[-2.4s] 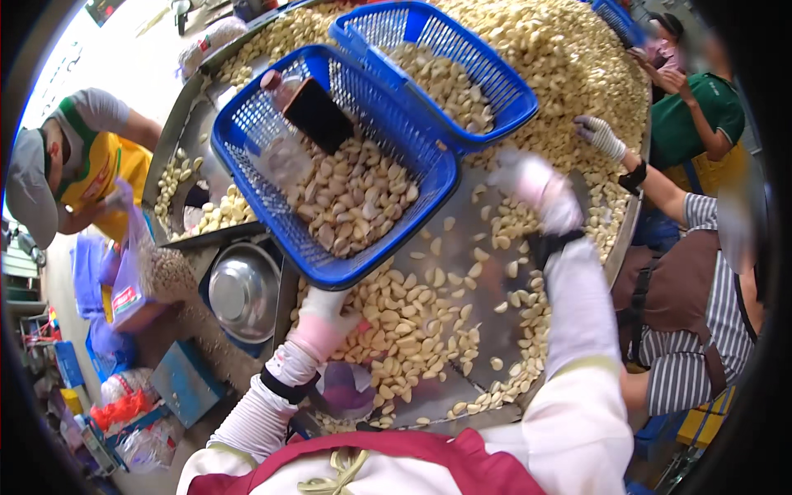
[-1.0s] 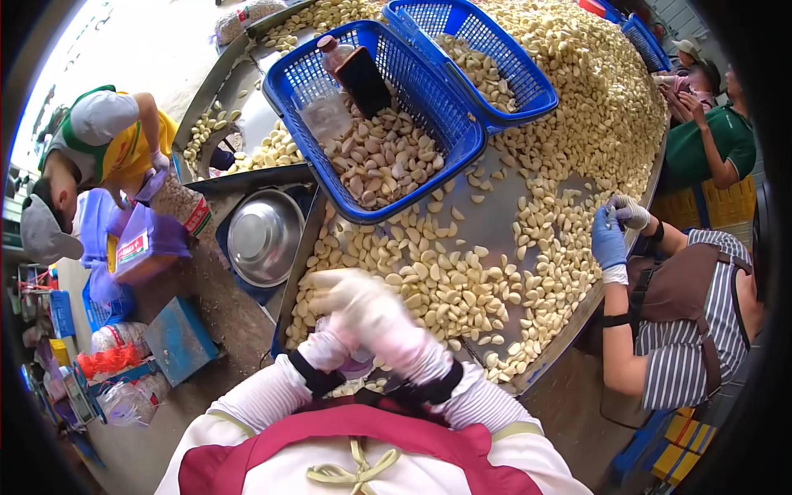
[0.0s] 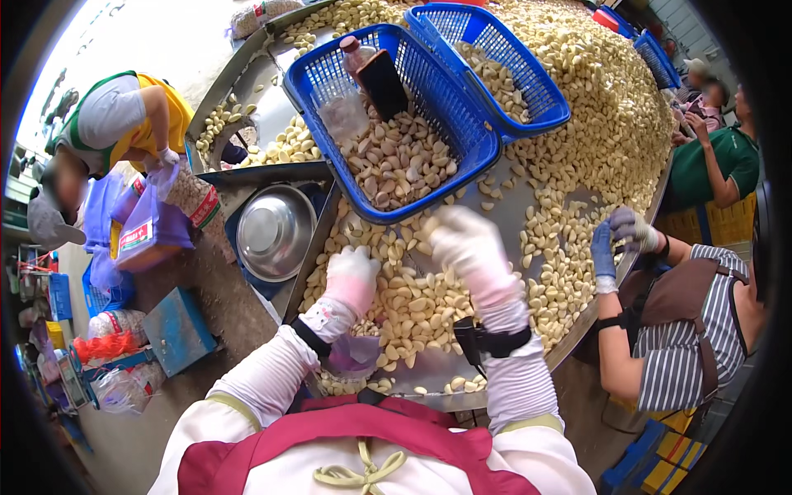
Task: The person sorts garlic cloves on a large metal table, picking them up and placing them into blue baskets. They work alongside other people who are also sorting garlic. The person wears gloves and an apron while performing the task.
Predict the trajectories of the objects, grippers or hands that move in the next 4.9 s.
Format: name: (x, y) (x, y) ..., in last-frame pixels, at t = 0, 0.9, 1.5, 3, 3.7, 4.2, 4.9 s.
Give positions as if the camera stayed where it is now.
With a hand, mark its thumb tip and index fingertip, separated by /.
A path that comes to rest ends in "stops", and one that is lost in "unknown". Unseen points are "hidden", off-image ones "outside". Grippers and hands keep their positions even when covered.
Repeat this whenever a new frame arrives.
pile of peeled garlic cloves: (408, 307) (410, 311) (398, 311) (416, 260) (416, 246) (424, 237) (421, 234)
left hand: (368, 273)/(368, 268) (387, 255)/(393, 243) (395, 265)/(393, 258) (392, 265)/(397, 254) (405, 269)/(408, 261) (421, 299)/(434, 265) (419, 298)/(441, 278)
right hand: (442, 236)/(435, 229) (431, 296)/(426, 297) (421, 297)/(415, 298) (492, 340)/(499, 318) (505, 169)/(501, 165) (494, 277)/(496, 272) (542, 384)/(537, 382)

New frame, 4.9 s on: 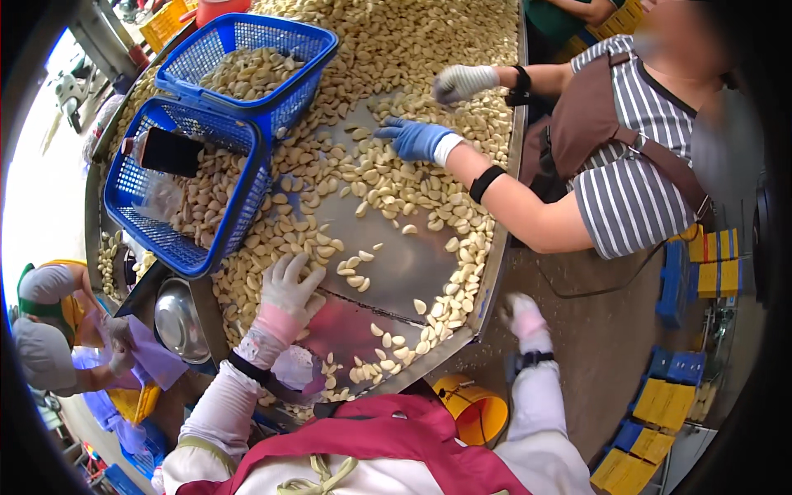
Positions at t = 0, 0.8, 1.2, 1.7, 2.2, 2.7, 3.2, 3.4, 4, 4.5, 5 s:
pile of peeled garlic cloves: (278, 247) (344, 251) (344, 255) (333, 245) (320, 292) (322, 279) (313, 266) (318, 262) (348, 260) (362, 264) (369, 269)
left hand: (318, 300)/(321, 272) (315, 288)/(303, 251) (318, 287)/(307, 250) (316, 294)/(308, 260) (274, 323)/(268, 290) (282, 298)/(274, 274) (302, 302)/(306, 291) (323, 325)/(327, 290) (323, 249)/(323, 239) (319, 240)/(319, 233) (349, 244)/(337, 225)
right hand: (510, 294)/(505, 295) (445, 244)/(444, 237) (415, 231)/(414, 227) (344, 197)/(346, 180) (387, 208)/(368, 192) (407, 268)/(369, 240) (327, 305)/(343, 296) (324, 317)/(347, 313) (374, 301)/(378, 297) (379, 251)/(382, 248) (376, 237)/(374, 237)

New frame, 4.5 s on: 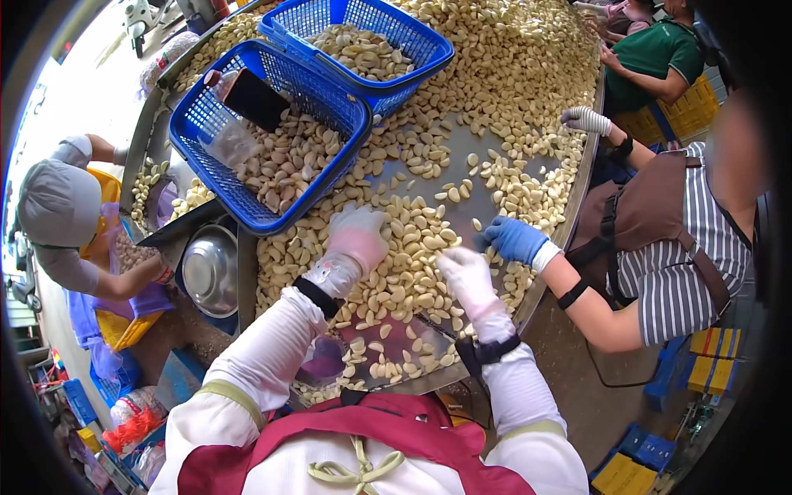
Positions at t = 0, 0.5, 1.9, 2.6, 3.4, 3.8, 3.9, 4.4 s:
pile of peeled garlic cloves: (406, 266) (410, 273) (406, 268) (406, 268) (348, 333) (355, 358) (360, 363) (360, 363)
handful of garlic cloves: (445, 260) (453, 272) (443, 314) hidden hidden hidden hidden hidden
left hand: (379, 233)/(380, 226) (412, 245)/(405, 224) (399, 318)/(395, 313) (412, 286)/(419, 277) (320, 324)/(326, 285) (332, 371)/(344, 332) (350, 336)/(357, 312) (398, 259)/(396, 232)
right hand: (435, 259)/(436, 257) (440, 246)/(435, 245) (431, 317)/(429, 308) (497, 309)/(496, 304) (398, 334)/(393, 291) (387, 358)/(390, 318) (388, 301)/(388, 281) (424, 206)/(423, 202)

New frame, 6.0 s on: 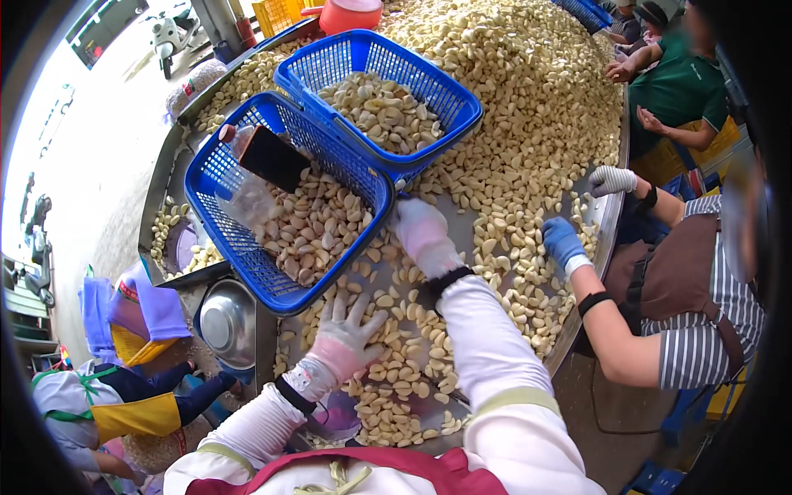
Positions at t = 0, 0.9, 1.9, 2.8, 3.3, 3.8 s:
pile of peeled garlic cloves: (402, 359) (402, 362) (443, 344) (443, 344) (443, 344) (363, 397)
handful of garlic cloves: hidden (421, 294) (487, 374) hidden hidden hidden
left hand: (379, 350)/(380, 312) (384, 333)/(390, 310) (437, 321)/(437, 314) (414, 391)/(419, 389) (393, 356)/(407, 312) (332, 416)/(343, 384)
right hand: (397, 222)/(403, 219) (415, 293)/(414, 286) (514, 363)/(491, 345) (545, 393)/(538, 395) (416, 361)/(418, 338) (373, 431)/(374, 415)

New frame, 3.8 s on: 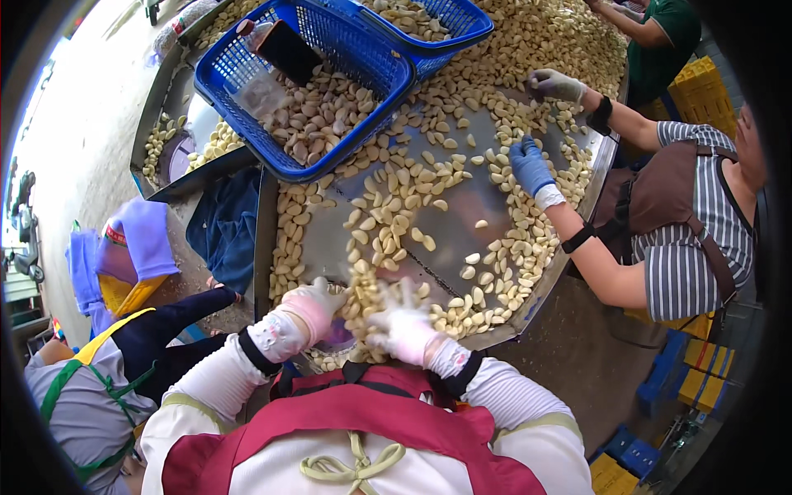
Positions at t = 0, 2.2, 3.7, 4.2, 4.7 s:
pile of peeled garlic cloves: (365, 297) (421, 180) (428, 195) stops
peeled garlic clove: hidden hidden (423, 210) (529, 342) hidden
left hand: (331, 323)/(342, 288) (401, 219)/(402, 207) (415, 210)/(423, 202) (376, 242)/(393, 199) (398, 253)/(404, 244)
right hand: (375, 336)/(375, 321) (453, 210)/(440, 194) (437, 205)/(433, 217) (534, 319)/(529, 316) (435, 183)/(430, 176)

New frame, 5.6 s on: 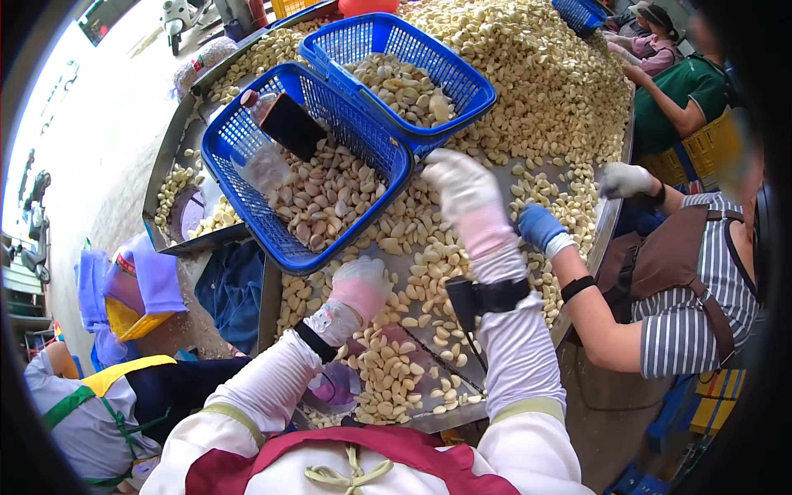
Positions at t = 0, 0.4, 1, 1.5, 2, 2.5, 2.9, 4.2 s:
pile of peeled garlic cloves: (415, 291) (415, 291) (404, 323) (472, 306) stops
small bunch of garlic cloves: hidden hidden (437, 288) (446, 280) (519, 354) hidden hidden hidden
left hand: (386, 281)/(377, 276) (372, 267)/(367, 260) (389, 276)/(391, 269) (364, 315)/(368, 298) (397, 376)/(416, 367) (431, 323)/(432, 319) (437, 310)/(435, 309) (427, 336)/(435, 331)
right hand: (423, 188)/(420, 177) (435, 246)/(428, 245) (444, 287)/(432, 291) (428, 288)/(430, 276) (524, 335)/(518, 341) (545, 344)/(540, 339) (484, 370)/(487, 359) (432, 329)/(432, 346)

